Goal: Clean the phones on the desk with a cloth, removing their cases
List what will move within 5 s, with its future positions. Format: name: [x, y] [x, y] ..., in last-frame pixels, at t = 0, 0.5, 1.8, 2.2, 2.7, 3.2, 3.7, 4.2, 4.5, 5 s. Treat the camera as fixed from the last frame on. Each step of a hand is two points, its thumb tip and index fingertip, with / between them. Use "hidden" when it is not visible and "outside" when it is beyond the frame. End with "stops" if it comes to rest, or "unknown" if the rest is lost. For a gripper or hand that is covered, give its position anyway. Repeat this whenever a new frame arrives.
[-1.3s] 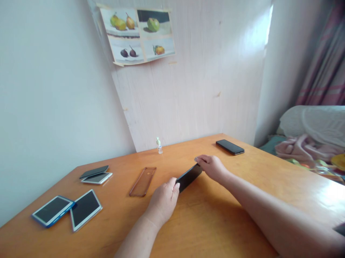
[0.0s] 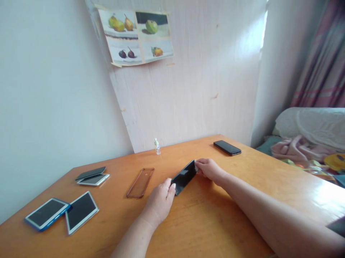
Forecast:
black smartphone: [184, 178] [181, 177] [165, 174] [171, 174] [173, 177] [175, 179] [177, 178] stops
small white cleaning cloth: [196, 166] [195, 168] [182, 169] [185, 164] [180, 171] hidden hidden hidden hidden hidden
left hand: [175, 185]/[174, 193] [170, 180]/[170, 188] [158, 172]/[160, 177] [169, 178]/[171, 174] [175, 181]/[178, 174] [176, 183]/[180, 178] [177, 183]/[180, 178] [177, 183]/[179, 177] [178, 184]/[182, 180] [177, 184]/[180, 180]
right hand: [196, 161]/[197, 171] [195, 164]/[198, 171] [182, 170]/[184, 177] [186, 163]/[183, 161] [183, 172]/[179, 172] [182, 176]/[179, 179] [184, 174]/[182, 178] [186, 170]/[185, 176] [182, 181]/[178, 183] [182, 180]/[177, 183]

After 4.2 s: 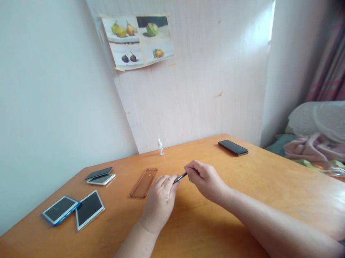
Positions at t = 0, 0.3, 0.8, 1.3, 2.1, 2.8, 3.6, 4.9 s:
black smartphone: [180, 178] [179, 179] [179, 180] [179, 181] [177, 177] [185, 180] [183, 183] [188, 179]
small white cleaning cloth: hidden hidden hidden hidden [195, 174] [198, 160] [185, 172] [176, 181]
left hand: [178, 184]/[180, 178] [179, 185]/[183, 181] [179, 185]/[182, 181] [178, 185]/[182, 178] [165, 184]/[165, 178] [176, 187]/[178, 187] [178, 187]/[179, 188] [180, 188]/[181, 189]
right hand: [187, 172]/[186, 177] [182, 182]/[178, 185] [183, 182]/[178, 184] [186, 183]/[177, 180] [193, 172]/[193, 174] [197, 161]/[198, 165] [189, 173]/[184, 174] [183, 180]/[178, 182]

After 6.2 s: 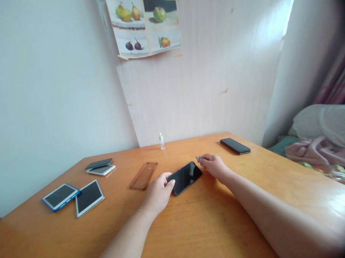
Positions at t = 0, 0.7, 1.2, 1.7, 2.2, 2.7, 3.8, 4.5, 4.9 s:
small white cleaning cloth: [199, 160] [197, 167] hidden hidden hidden [179, 185] [177, 193] [176, 192] [185, 176]
left hand: [174, 181]/[174, 176] [180, 188]/[175, 182] [182, 196]/[175, 177] [183, 196]/[175, 176] [185, 197]/[175, 176] [184, 197]/[176, 178] [172, 192]/[173, 176] [168, 186]/[172, 176] [168, 185]/[171, 175]
right hand: [199, 160]/[197, 162] [198, 166]/[197, 167] [181, 193]/[173, 187] [179, 194]/[172, 186] [185, 192]/[179, 183] [188, 197]/[181, 184] [190, 212]/[180, 193] [188, 207]/[178, 189] [189, 190]/[185, 177]

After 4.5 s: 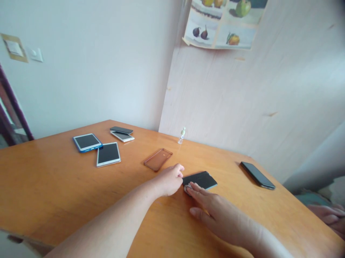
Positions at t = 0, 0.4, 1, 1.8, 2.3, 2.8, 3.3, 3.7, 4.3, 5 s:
small white cleaning cloth: [187, 188] [198, 177] [190, 177] [201, 170] [190, 174] [189, 175] [189, 179] [195, 179] [193, 186] [194, 187]
left hand: [178, 179]/[184, 171] [179, 178]/[184, 170] [179, 175]/[182, 165] [179, 173]/[180, 163] [179, 172]/[180, 161] [178, 172]/[180, 162] [178, 173]/[180, 163] [179, 173]/[180, 163] stops
right hand: [196, 208]/[189, 186] [199, 192]/[197, 178] [193, 191]/[190, 177] [199, 179]/[197, 170] [190, 189]/[185, 175] [189, 190]/[185, 174] [187, 202]/[183, 179] [191, 205]/[190, 178] [189, 215]/[191, 185] [191, 218]/[191, 189]

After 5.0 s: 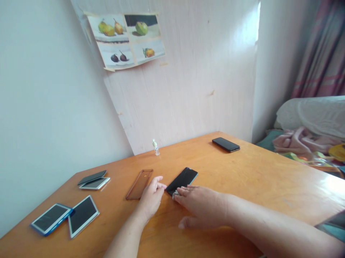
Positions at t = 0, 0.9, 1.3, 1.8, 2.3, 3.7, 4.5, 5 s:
small white cleaning cloth: [176, 194] [189, 173] [183, 174] [175, 179] [178, 174] [177, 195] [182, 180] [177, 183]
left hand: [163, 187]/[163, 178] [164, 187]/[164, 178] [164, 187]/[165, 178] [164, 187]/[164, 177] [163, 187]/[163, 176] [165, 189]/[167, 180] [165, 190]/[169, 182] [165, 191]/[169, 183]
right hand: [180, 226]/[176, 197] [186, 191]/[187, 176] [181, 193]/[179, 178] [177, 196]/[174, 180] [178, 189]/[177, 176] [187, 212]/[182, 189] [186, 196]/[182, 182] [183, 200]/[178, 185]

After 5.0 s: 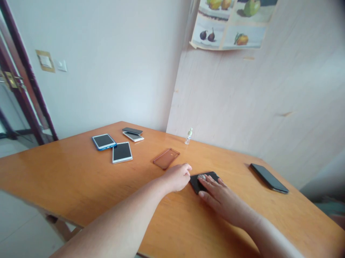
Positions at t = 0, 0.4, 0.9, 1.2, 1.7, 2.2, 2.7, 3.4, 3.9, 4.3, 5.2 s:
small white cleaning cloth: [202, 177] [194, 180] [194, 176] [208, 170] [208, 174] [205, 172] [197, 173] [212, 172] [216, 174] [203, 181] [216, 181]
left hand: [187, 176]/[191, 172] [187, 175]/[192, 171] [187, 173]/[191, 167] [187, 173]/[190, 165] [186, 174]/[190, 168] [186, 172]/[189, 165] [188, 170]/[188, 163] [188, 171]/[188, 163] [188, 171]/[189, 164] [188, 172]/[190, 168] [195, 185]/[195, 178]
right hand: [202, 195]/[200, 179] [197, 198]/[193, 180] [198, 191]/[193, 177] [205, 179]/[204, 171] [203, 188]/[202, 176] [203, 183]/[200, 173] [197, 185]/[194, 174] [207, 182]/[208, 172] [209, 187]/[210, 176] [202, 204]/[202, 183] [211, 195]/[212, 184]

